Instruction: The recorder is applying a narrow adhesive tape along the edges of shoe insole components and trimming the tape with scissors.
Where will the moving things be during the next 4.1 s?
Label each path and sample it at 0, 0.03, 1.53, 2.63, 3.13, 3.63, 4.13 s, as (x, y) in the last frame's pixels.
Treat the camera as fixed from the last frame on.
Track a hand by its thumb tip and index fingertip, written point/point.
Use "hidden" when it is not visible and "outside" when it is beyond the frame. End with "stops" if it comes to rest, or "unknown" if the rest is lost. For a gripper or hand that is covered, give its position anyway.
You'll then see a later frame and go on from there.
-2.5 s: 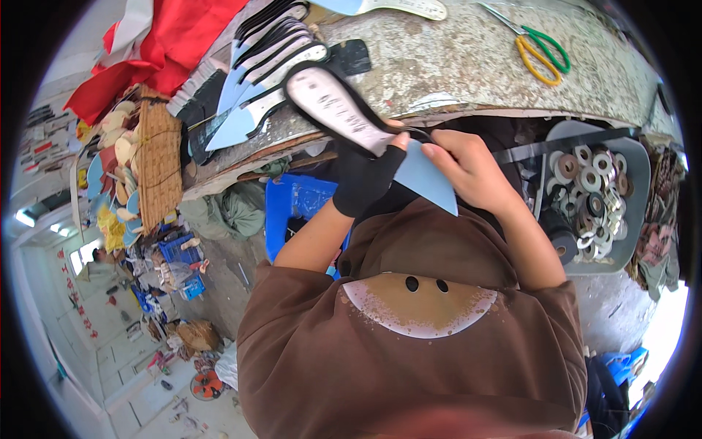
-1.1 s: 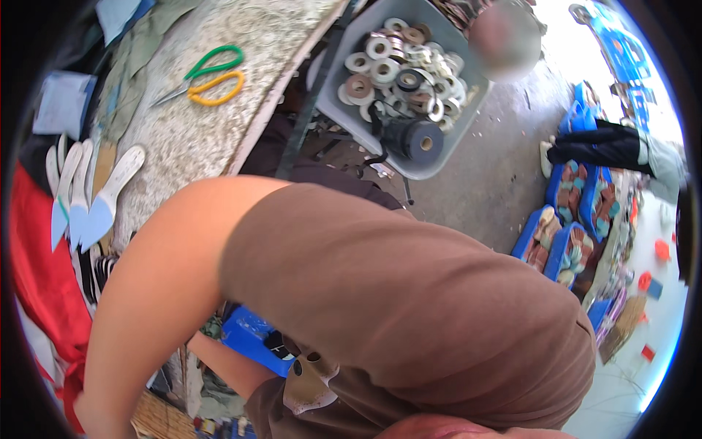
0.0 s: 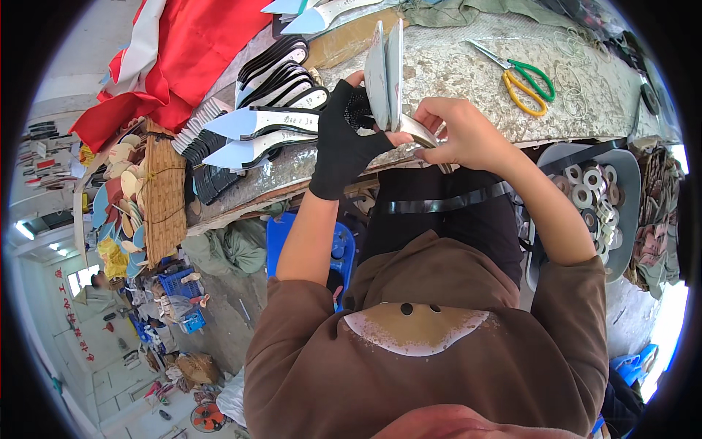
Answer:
white insole with blue toe: (422, 134) (423, 135) (386, 103) stops
white insole with blue toe: (384, 77) (385, 78) (434, 61) stops
long black tape strip: (450, 203) (450, 203) (461, 201) (472, 206) (462, 216) (472, 227) (453, 239)
left hand: (409, 136)/(367, 74) (411, 138)/(369, 75) (388, 214)/(384, 195) (322, 229)/(325, 221) (379, 243)/(373, 232) (371, 249)/(361, 241) (370, 257)/(363, 247)
right hand: (422, 156)/(424, 129) (423, 159)/(426, 132) (496, 137)/(496, 131) (501, 219)/(509, 226) (541, 211)/(554, 205) (569, 226)/(567, 220) (642, 247)/(641, 239)

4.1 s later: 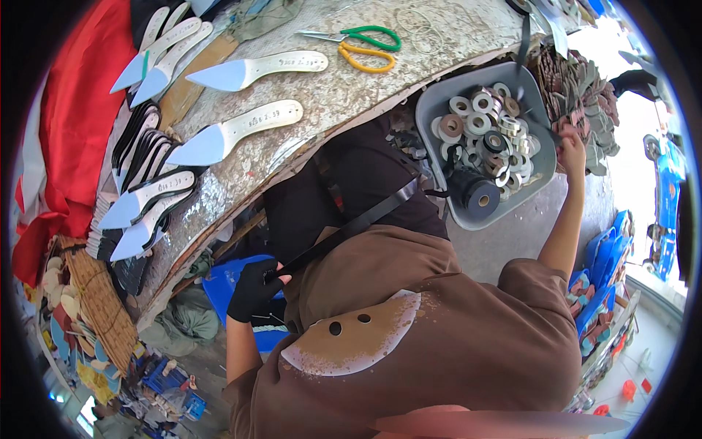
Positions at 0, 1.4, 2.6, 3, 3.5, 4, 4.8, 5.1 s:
white insole with blue toe: (235, 130) (241, 135) (260, 126) (267, 120) (295, 125) (290, 182) (262, 236) (284, 226)
long black tape strip: (362, 222) (308, 157) (340, 153) (359, 157) (388, 153) (344, 135) (277, 214) (292, 191)
left hand: (288, 277)/(279, 271) (222, 141)/(214, 133) (239, 127)/(235, 119) (258, 114)/(255, 103) (288, 123)/(284, 112) (310, 189)/(286, 181) (222, 227)/(228, 211) (243, 200)/(233, 171)
right hand: (562, 137)/(558, 131) (220, 137)/(219, 128) (262, 114)/(270, 105) (283, 113)/(293, 103) (323, 111)/(332, 103) (330, 141)/(364, 139) (258, 222)/(262, 216) (262, 205)/(267, 198)

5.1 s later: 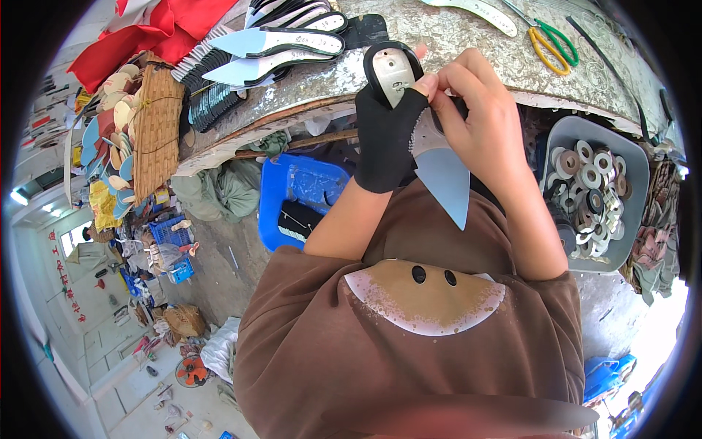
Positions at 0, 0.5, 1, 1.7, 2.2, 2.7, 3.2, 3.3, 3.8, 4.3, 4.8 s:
white insole with blue toe: (422, 132) (426, 140) (380, 131) (397, 115) (357, 100) (361, 94) (420, 189) (432, 195) (350, 124) (380, 117) (400, 124)
green and yellow scissors: (542, 36) (542, 36) (542, 36) (542, 36) (538, 32) (553, 91) (465, 175) (466, 173) (530, 109) (550, 38) (550, 38)
long black tape strip: (448, 108) (444, 126) (476, 141) (476, 133) (514, 161) (478, 147) (503, 151) (505, 150) (509, 157) stops
left hand: (417, 76)/(414, 51) (435, 84)/(438, 92) (426, 127)/(421, 114) (423, 133)/(439, 119) (366, 108)/(383, 118) (380, 95)/(382, 87) (416, 140)/(421, 129) (425, 147)/(433, 140) (395, 116)/(386, 101) (405, 120)/(398, 113) (411, 118)/(406, 107)
right hand: (430, 93)/(441, 90) (444, 146)/(455, 144) (471, 120)/(453, 118) (454, 136)/(455, 130) (547, 57)/(547, 38) (549, 115)/(559, 78) (452, 206)/(462, 156) (452, 205)/(464, 154) (520, 117)/(521, 99) (465, 146)/(463, 142) (430, 134)/(444, 152)

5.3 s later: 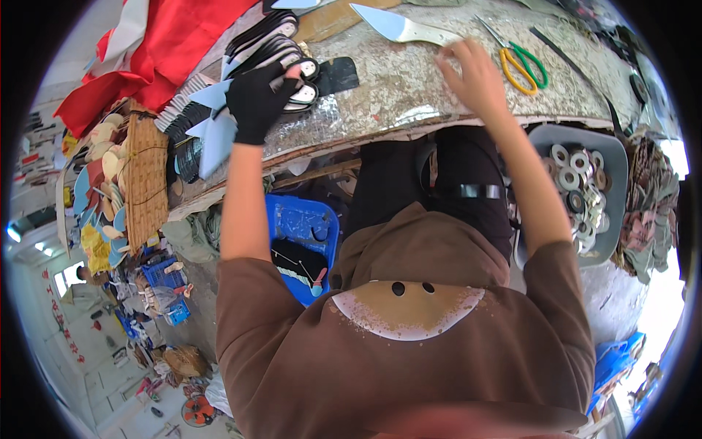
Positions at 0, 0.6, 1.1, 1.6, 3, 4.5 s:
white insole with blue toe: (417, 32) (388, 81) (395, 83) (395, 81) (391, 86) (438, 111)
long black tape strip: (466, 191) (469, 189) (477, 189) (459, 166) (435, 105) (469, 101)
left hand: (295, 73)/(283, 72) (430, 175)/(420, 169) (430, 190)/(424, 187) (442, 165)/(437, 154) (370, 83)/(371, 78) (436, 105)/(429, 95)
right hand: (434, 62)/(441, 54) (432, 95)/(428, 72) (459, 102)/(466, 91) (456, 140)/(457, 141) (397, 71)/(405, 70) (466, 99)/(484, 96)

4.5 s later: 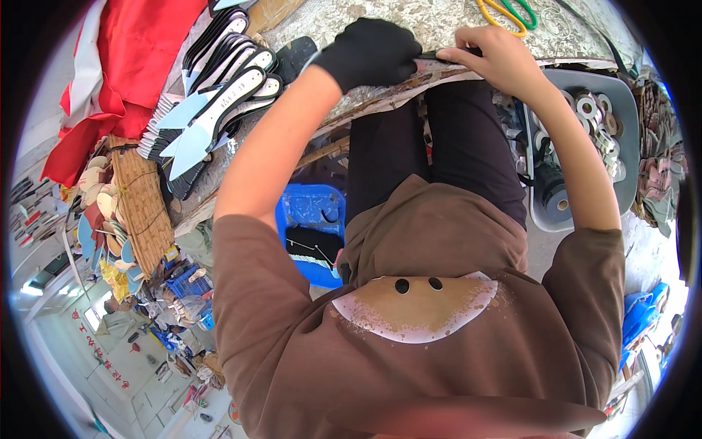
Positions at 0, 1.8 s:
white insole with blue toe: (415, 72) (384, 150)
long black tape strip: (441, 55) (404, 134)
left hand: (412, 66)/(402, 56) (392, 115)/(390, 110)
right hand: (443, 53)/(464, 46) (407, 142)/(416, 134)

